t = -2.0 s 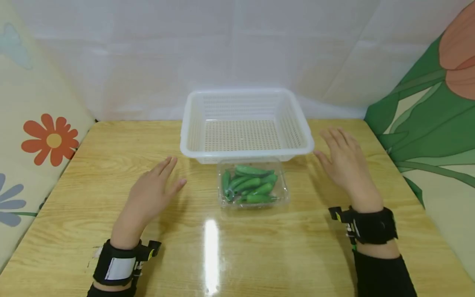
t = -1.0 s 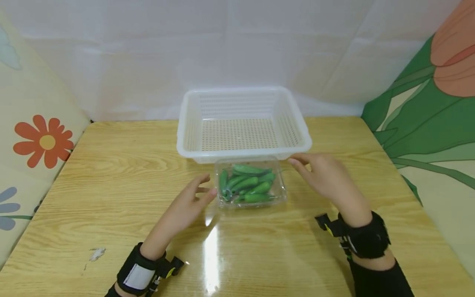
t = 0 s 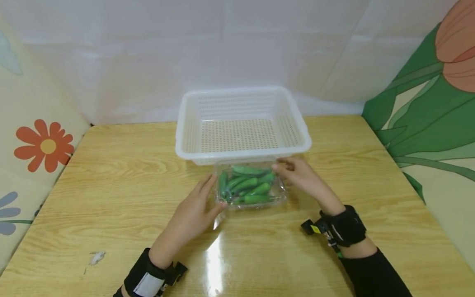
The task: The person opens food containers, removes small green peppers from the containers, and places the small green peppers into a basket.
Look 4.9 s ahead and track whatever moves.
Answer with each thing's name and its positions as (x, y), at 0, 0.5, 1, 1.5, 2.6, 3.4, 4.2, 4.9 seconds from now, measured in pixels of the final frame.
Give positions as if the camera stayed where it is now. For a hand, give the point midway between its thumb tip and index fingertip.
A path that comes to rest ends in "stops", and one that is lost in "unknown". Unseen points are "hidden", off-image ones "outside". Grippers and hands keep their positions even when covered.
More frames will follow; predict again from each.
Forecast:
left hand: (232, 189) (236, 194) (239, 201) (236, 201) stops

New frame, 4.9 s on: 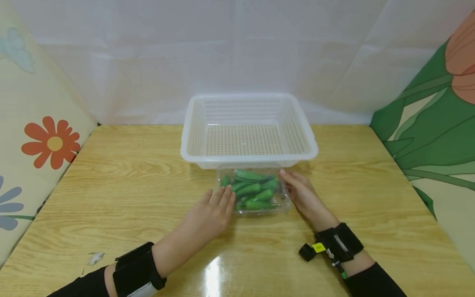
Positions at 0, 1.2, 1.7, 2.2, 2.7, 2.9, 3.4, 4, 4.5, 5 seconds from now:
left hand: (238, 203) (274, 200) (286, 199) (293, 199) (292, 198) (293, 198) (295, 197) (296, 198) (296, 200) (299, 204)

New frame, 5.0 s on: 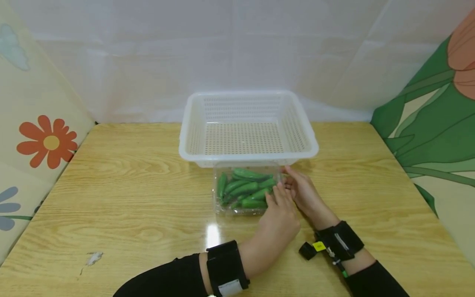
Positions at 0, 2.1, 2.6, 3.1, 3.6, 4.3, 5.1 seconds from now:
left hand: (299, 203) (302, 202) (302, 202) (300, 194) (288, 191) (266, 185) (266, 187)

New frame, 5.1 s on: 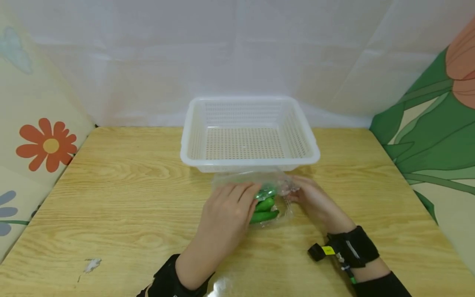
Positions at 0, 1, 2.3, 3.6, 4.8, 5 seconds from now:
clear plastic clamshell container: (252, 200) (253, 204) (258, 215) (257, 222) (254, 217) (254, 217)
left hand: (269, 192) (250, 185) (252, 195) (230, 198) (218, 198) (214, 199)
right hand: (291, 179) (301, 222) (311, 215) (303, 197) (293, 190) (294, 190)

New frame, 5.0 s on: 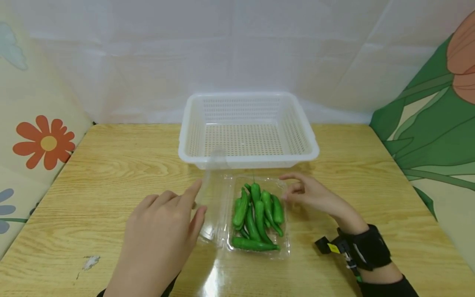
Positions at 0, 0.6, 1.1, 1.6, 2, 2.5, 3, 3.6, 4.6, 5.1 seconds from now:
clear plastic clamshell container: (252, 214) (261, 209) (259, 207) (256, 204) (254, 204) (253, 203) (253, 203) (253, 203) (252, 204) (248, 203)
left hand: (211, 197) (210, 206) (199, 202) (197, 199) (197, 200) (197, 197) (199, 192) (209, 188) (253, 207) (248, 210)
right hand: (292, 187) (301, 178) (300, 177) (300, 176) (298, 176) (297, 178) (296, 177) (296, 177) (295, 179) (293, 175)

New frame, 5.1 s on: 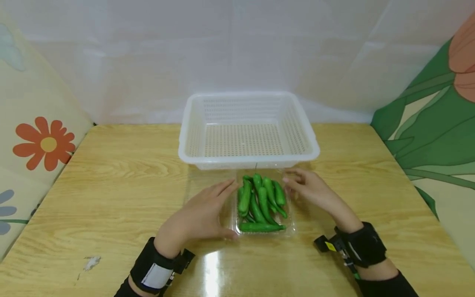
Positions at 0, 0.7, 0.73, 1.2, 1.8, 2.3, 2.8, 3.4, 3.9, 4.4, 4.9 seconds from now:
small curved green pepper: (263, 204) (263, 204) (263, 204) (263, 204) (263, 208) (265, 205) (266, 189) (265, 185) (262, 191) stops
right hand: (294, 175) (287, 181) (285, 182) (269, 200) (271, 205) (275, 202) (278, 185) (281, 181) (278, 187) (279, 183) (278, 188)

